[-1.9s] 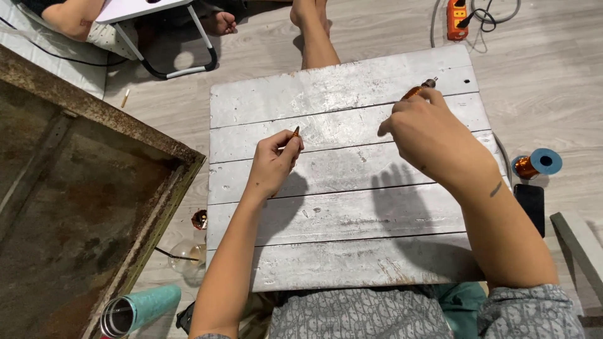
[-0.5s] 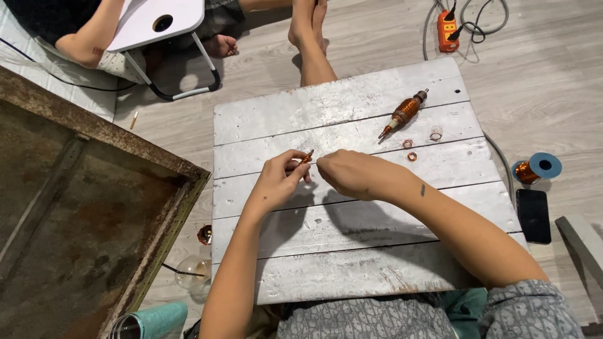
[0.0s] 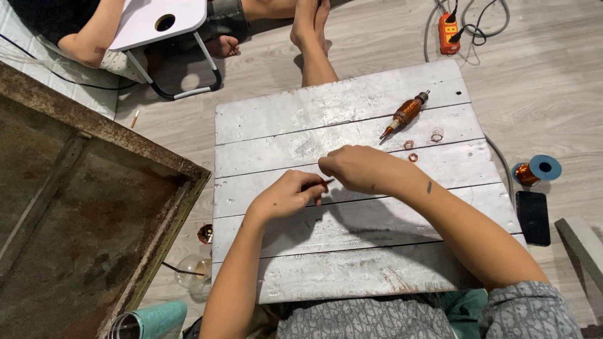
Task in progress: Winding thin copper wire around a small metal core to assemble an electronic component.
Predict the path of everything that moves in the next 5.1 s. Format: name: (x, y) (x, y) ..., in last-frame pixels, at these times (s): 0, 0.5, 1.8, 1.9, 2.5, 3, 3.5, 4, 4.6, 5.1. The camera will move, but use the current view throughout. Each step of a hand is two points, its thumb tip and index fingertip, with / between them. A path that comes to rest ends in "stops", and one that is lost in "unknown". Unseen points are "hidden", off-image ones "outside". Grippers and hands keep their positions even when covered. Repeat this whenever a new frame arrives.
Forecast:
slim copper-wound metal core: (318, 185) (318, 194) (320, 202) (316, 196) (283, 163) (276, 173) (279, 174) stops
thin copper wire strand: hidden hidden hidden hidden (305, 156) (301, 152) (303, 153) (304, 152) (313, 134) (312, 136)
left hand: (318, 188)/(324, 194) (318, 194)/(324, 202) (317, 199)/(320, 209) (318, 196)/(317, 205) (300, 153)/(304, 153) (283, 147)/(286, 155) (287, 147)/(289, 157) (295, 149)/(298, 157) (294, 148)/(298, 157) (288, 148)/(291, 155)
right hand: (334, 170)/(333, 176) (337, 174)/(333, 179) (331, 176)/(328, 181) (329, 179)/(327, 184) (325, 163)/(320, 162) (327, 154)/(321, 150) (325, 154)/(323, 151) (322, 153)/(322, 154) (341, 127)/(332, 115) (338, 141)/(333, 128)

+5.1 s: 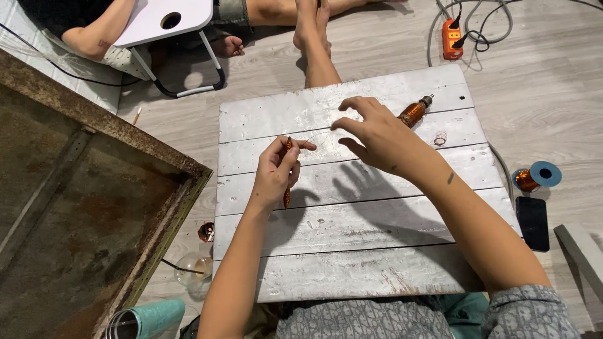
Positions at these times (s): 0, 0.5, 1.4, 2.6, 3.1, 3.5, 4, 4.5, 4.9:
slim copper-wound metal core: (287, 172) (286, 172) (282, 170) (285, 173) (298, 178) (304, 178) (295, 175) (283, 169) (275, 164)
thin copper wire strand: (318, 134) hidden hidden hidden (316, 137) (315, 142) (329, 136) (333, 135) (346, 140)
left hand: (294, 145)/(297, 153) (290, 144)/(293, 151) (274, 135)/(277, 143) (275, 138)/(277, 143) (302, 145)/(304, 152) (313, 150)/(314, 157) (300, 144)/(303, 151) (287, 140)/(291, 145) (284, 140)/(286, 142)
right hand: (344, 140)/(338, 127) (349, 124)/(332, 111) (362, 141)/(370, 139) (360, 153)/(357, 152) (339, 145)/(328, 93) (339, 136)/(323, 127) (366, 132)/(355, 127) (378, 121)/(372, 119) (393, 125)/(386, 122)

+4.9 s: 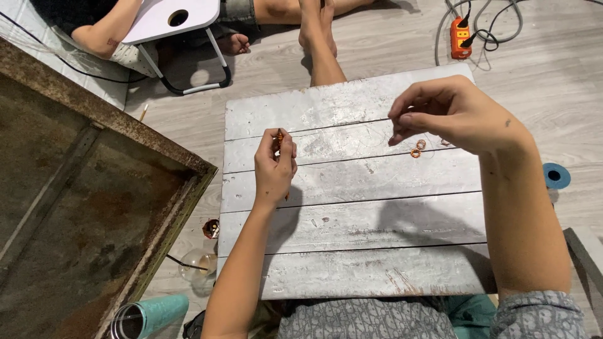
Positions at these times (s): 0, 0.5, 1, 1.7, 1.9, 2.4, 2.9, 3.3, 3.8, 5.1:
slim copper-wound metal core: (282, 160) (271, 158) (268, 159) (270, 161) stops
thin copper wire strand: (353, 137) (354, 135) (355, 127) hidden hidden hidden hidden (356, 111) (353, 100) (347, 113)
left hand: (291, 137)/(292, 138) (276, 132)/(278, 134) (271, 132)/(275, 133) (272, 132)/(275, 135) (274, 133)/(277, 136) (276, 134)/(279, 138) (278, 134)/(281, 138) stops
right hand: (402, 122)/(395, 120) (412, 132)/(384, 132) (405, 146)/(388, 109) (412, 149)/(389, 111) (413, 145)/(387, 111) (409, 142)/(389, 114) (411, 131)/(402, 123) (426, 103)/(408, 111) (437, 109)/(419, 88) (424, 116)/(416, 100)

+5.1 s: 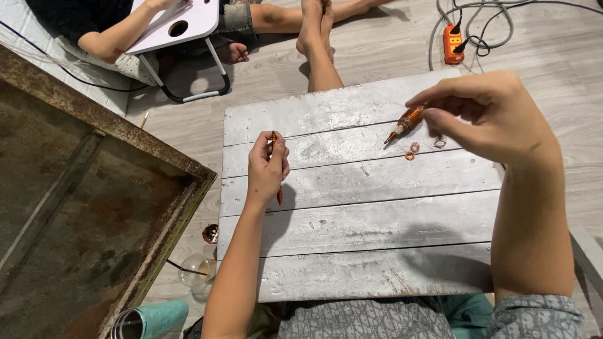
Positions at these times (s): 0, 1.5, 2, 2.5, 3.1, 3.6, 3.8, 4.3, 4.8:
slim copper-wound metal core: (276, 167) (291, 164) (289, 162) (284, 161) (281, 162) (286, 161) (285, 161) (291, 158) (291, 156)
thin copper wire strand: (347, 118) (347, 120) (346, 140) (351, 140) (345, 136) (344, 122) (356, 108) (352, 133) (361, 136)
left hand: (283, 140)/(286, 143) (303, 148)/(305, 149) (301, 147)/(304, 147) (296, 144)/(299, 145) (291, 141)/(293, 143) (295, 144)/(298, 146) (296, 145)/(299, 147) (304, 148)/(307, 152) (305, 148)/(307, 151)
right hand: (421, 120)/(412, 104) (444, 63)/(449, 87) (403, 126)/(397, 150) (422, 142)/(407, 141) (401, 137)/(420, 136) (417, 93)/(402, 56) (406, 96)/(422, 39) (439, 84)/(460, 119) (453, 102)/(437, 116)

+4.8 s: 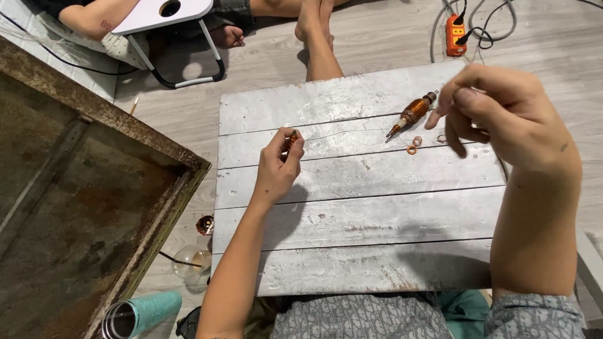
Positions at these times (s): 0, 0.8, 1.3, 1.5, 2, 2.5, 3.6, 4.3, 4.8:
thin copper wire strand: (363, 130) (360, 115) (360, 110) (354, 106) (360, 112) (357, 102) (362, 101) stops
right hand: (463, 98)/(445, 111) (444, 79)/(441, 65) (479, 54)/(451, 72) (438, 63)/(427, 19) (452, 47)/(465, 71) (441, 52)/(449, 22) (443, 50)/(432, 27) (452, 65)/(429, 26) (442, 51)/(436, 22)

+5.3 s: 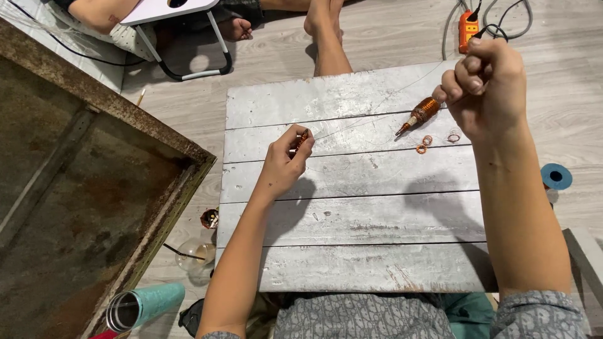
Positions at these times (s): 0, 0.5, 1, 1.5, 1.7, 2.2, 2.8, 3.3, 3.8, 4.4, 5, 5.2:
thin copper wire strand: (379, 106) (377, 90) (377, 104) (377, 112) (375, 106) (339, 121) (348, 125) (357, 127) (367, 106) (367, 115) (376, 97) (368, 103)
right hand: (479, 45)/(483, 71) (455, 57)/(463, 10) (473, 49)/(471, 72) (500, 47)/(480, 65) (479, 61)/(454, 28) (388, 122)/(378, 87) (392, 121)/(387, 112) (432, 106)/(423, 106) (467, 85)/(461, 51) (464, 82)/(464, 103) (472, 51)/outside (473, 36)/(464, 11)

